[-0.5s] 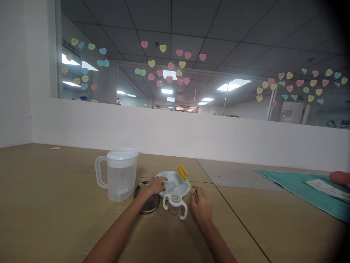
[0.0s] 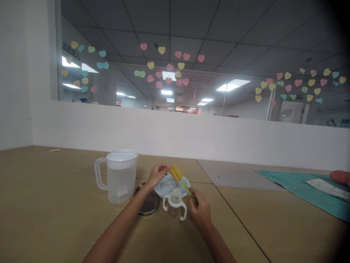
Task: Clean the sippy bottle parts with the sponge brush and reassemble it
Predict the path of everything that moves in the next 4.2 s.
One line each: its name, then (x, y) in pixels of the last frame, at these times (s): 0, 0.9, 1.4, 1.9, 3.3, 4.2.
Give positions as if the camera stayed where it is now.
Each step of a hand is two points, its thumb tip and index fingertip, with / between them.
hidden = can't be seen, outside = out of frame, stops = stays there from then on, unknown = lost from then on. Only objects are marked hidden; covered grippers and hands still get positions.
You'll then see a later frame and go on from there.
left hand: (169, 167)/(168, 168) (165, 188)/(168, 188) (166, 189)/(168, 182) (165, 188)/(166, 184) (173, 174)/(172, 170) (172, 167)/(174, 174)
right hand: (193, 197)/(188, 189) (194, 196)/(190, 190) (194, 197)/(190, 191) (194, 197)/(190, 191) (196, 195)/(192, 191) (193, 199)/(187, 198)

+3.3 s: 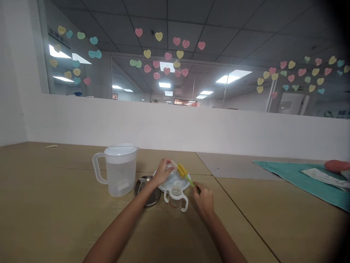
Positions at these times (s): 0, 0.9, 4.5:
clear dome cap: (171, 166) (173, 169) (150, 181)
right hand: (196, 187)/(191, 183) (192, 191)/(187, 190) (193, 188)/(189, 188)

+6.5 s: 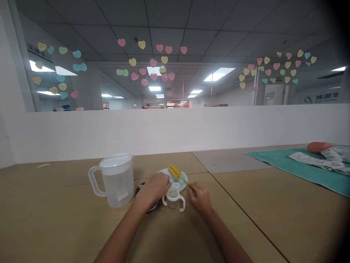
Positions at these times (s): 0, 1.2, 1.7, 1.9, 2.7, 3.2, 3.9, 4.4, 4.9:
white screw collar ring: (176, 186) (176, 186) (176, 186) (174, 187) (172, 188) (166, 160) (148, 204) (147, 208) (150, 202)
clear silicone nipple: hidden (148, 197) hidden hidden hidden (147, 205) hidden hidden hidden
right hand: (192, 188)/(187, 188) (192, 189)/(187, 188) (193, 187)/(188, 180) (194, 187)/(188, 181) (193, 187)/(189, 182) stops

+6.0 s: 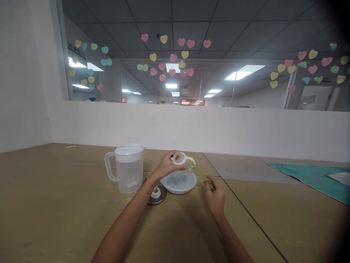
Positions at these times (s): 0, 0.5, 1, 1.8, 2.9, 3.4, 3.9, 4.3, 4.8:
yellow sponge brush with green handle: (203, 178) (192, 173) (197, 179) (198, 180) (214, 178) (212, 179) (212, 182) (208, 186) (202, 193)
clear sippy bottle with white handles: (180, 161) (167, 162) (171, 170) (177, 173) (158, 165) (169, 161) (193, 183) (195, 202) (189, 201)
left hand: (187, 168)/(183, 156) (175, 167)/(174, 157) (176, 172)/(179, 167) (181, 177)/(183, 170) (162, 171)/(162, 162) (174, 158)/(167, 146) (198, 183)/(194, 172) (202, 210)/(200, 190) (189, 180)/(186, 178)
right hand: (208, 181)/(207, 177) (207, 178)/(208, 178) (212, 178)/(214, 175) (208, 178)/(209, 177) (228, 192)/(231, 192) (225, 187)/(228, 191) (224, 191)/(225, 189) (211, 190)/(211, 186) (205, 196)/(205, 196)

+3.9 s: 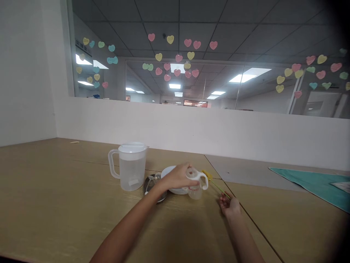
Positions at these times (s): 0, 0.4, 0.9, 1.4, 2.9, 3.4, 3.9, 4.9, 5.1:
yellow sponge brush with green handle: (213, 183) (209, 187) (202, 192) stops
clear sippy bottle with white handles: (194, 183) (196, 202) (189, 201) stops
straw with white weighted ball: (148, 186) (148, 186) (148, 186) (148, 186) (148, 186) hidden hidden (178, 172) (180, 172)
thin wire straw brush: hidden hidden hidden (182, 178) (193, 186) (192, 186) (192, 186) (190, 179) (190, 178)
left hand: (199, 184)/(195, 173) (202, 211)/(201, 191) (190, 181)/(187, 179) (177, 177)/(181, 177) (156, 180)/(157, 178) unknown
right hand: (224, 193)/(226, 191) (211, 192)/(211, 188) (204, 197)/(205, 197) (201, 192)/(201, 195) (198, 185)/(199, 187) (201, 185)/(200, 185) (202, 183)/(200, 184) (202, 195)/(198, 187) (201, 194)/(196, 186)

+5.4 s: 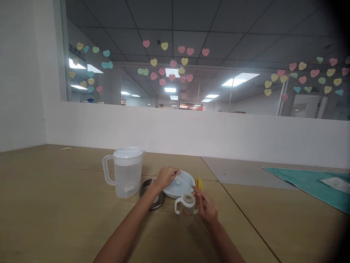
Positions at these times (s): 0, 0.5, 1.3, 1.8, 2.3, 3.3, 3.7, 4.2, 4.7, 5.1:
straw with white weighted ball: (178, 175) (182, 176) (185, 177) (185, 171) (181, 170) (185, 173) (185, 175) (186, 173) (177, 170) (177, 170)
thin wire straw brush: (188, 182) (191, 182) (192, 186) (195, 185) (197, 186) (198, 187) (198, 187) (198, 189) (192, 185) (192, 184)
left hand: (179, 173)/(180, 175) (182, 175)/(184, 176) (186, 180)/(186, 184) (189, 180)/(192, 182) (188, 180)/(192, 181) (190, 184)/(195, 185) (190, 184)/(193, 185) (194, 187)/(193, 188) (182, 176)/(186, 178) (177, 172)/(181, 173)
right hand: (198, 196)/(194, 188) (199, 194)/(195, 187) (196, 191)/(194, 186) (197, 189)/(195, 190) (199, 191)/(196, 189) (199, 190)/(198, 196) (199, 192)/(196, 192) (199, 191)/(197, 194) (198, 191)/(197, 195) (199, 191)/(199, 200)

